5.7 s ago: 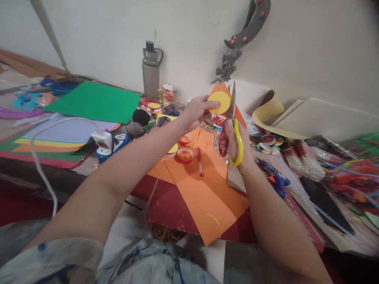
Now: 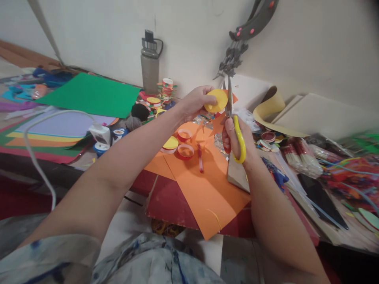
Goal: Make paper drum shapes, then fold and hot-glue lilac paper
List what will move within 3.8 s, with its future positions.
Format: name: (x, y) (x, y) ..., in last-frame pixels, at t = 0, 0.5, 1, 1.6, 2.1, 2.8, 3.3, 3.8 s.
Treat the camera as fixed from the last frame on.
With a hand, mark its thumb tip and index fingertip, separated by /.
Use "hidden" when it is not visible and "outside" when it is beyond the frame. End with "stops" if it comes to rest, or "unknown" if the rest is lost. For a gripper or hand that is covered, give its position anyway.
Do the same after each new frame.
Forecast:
yellow-handled scissors: hidden (230, 119) (230, 119) (230, 119) (229, 121) (227, 126) (221, 136) (233, 144)
yellow-topped paper drum: (216, 101) (214, 100) (215, 101) (214, 100) (210, 100) (213, 103) (195, 117) hidden
orange paper scrap: (218, 122) (215, 122) (212, 121) (211, 122) (204, 121) (210, 144) (210, 144) (204, 148)
left hand: (217, 103)/(217, 95) (213, 103)/(213, 95) (215, 105)/(214, 95) (211, 106)/(213, 95) (210, 104)/(212, 95) (215, 108)/(211, 101) (195, 122)/(194, 115) unknown

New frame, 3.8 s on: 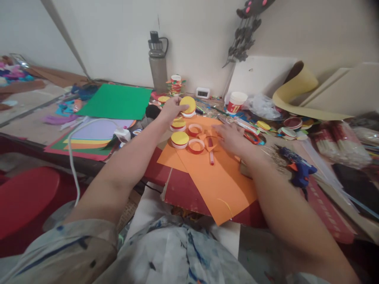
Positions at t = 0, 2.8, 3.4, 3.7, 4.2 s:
orange paper scrap: (213, 140) (162, 206) stops
red paper cup ring: (195, 129) (195, 129) (196, 118) (196, 113) (195, 107)
right hand: (222, 135)/(213, 127) (200, 142)/(199, 125) (202, 124)/(200, 118) (190, 118)/(190, 107) (195, 112)/(197, 103)

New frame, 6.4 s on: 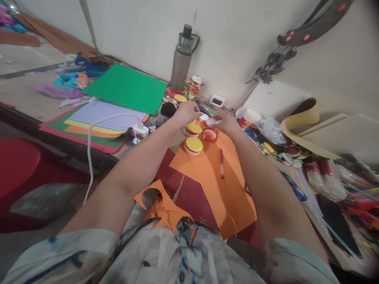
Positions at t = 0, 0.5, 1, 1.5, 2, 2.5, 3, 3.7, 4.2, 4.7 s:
red paper cup ring: (212, 122) (212, 123) (212, 122) (213, 121) (217, 110) (222, 110) (222, 110) (217, 117) (196, 103) (196, 103)
red and white cup base: (204, 118) (204, 118) (204, 118) (203, 119) (210, 110) (217, 108) (217, 109) (216, 118) (195, 105) (196, 105)
left hand: (200, 115)/(199, 117) (200, 114)/(199, 116) (200, 114)/(199, 117) (202, 112)/(201, 114) (218, 98)/(220, 106) (223, 110)/(225, 102) (224, 114)/(225, 104) (216, 122)/(221, 113) (198, 105)/(195, 98) (197, 103)/(195, 98)

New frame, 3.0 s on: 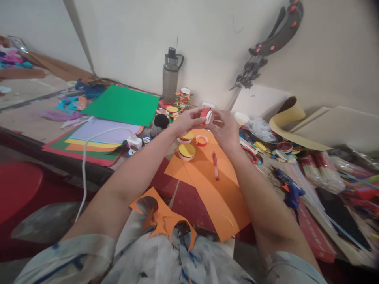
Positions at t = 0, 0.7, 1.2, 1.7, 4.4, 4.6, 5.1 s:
red pen: (215, 166) (215, 166) (215, 166) (215, 166) (217, 170) (211, 166) (244, 142)
red paper cup ring: (209, 117) (206, 123) (186, 113) (186, 113) hidden hidden hidden
red and white cup base: (205, 116) (206, 124) (186, 114) (186, 114) (204, 127) (200, 126) (200, 126)
left hand: (210, 120)/(212, 111) (206, 128)/(209, 119) (188, 114)/(185, 108) (187, 113)/(185, 108) (202, 125)/(205, 124) (202, 121)/(202, 123) (208, 109)/(213, 111)
right hand: (205, 124)/(208, 110) (210, 122)/(211, 116) (199, 125)/(201, 119) unknown

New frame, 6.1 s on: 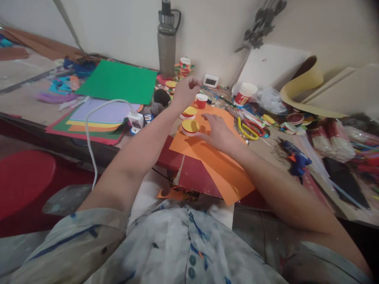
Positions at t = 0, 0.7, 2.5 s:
yellow-topped paper drum: (190, 127) (219, 110) hidden
left hand: (198, 89)/(201, 88) (201, 112)/(195, 105) (211, 107)/(211, 109)
right hand: (192, 134)/(198, 118) (211, 116)/(222, 101) (126, 105)/(127, 104)

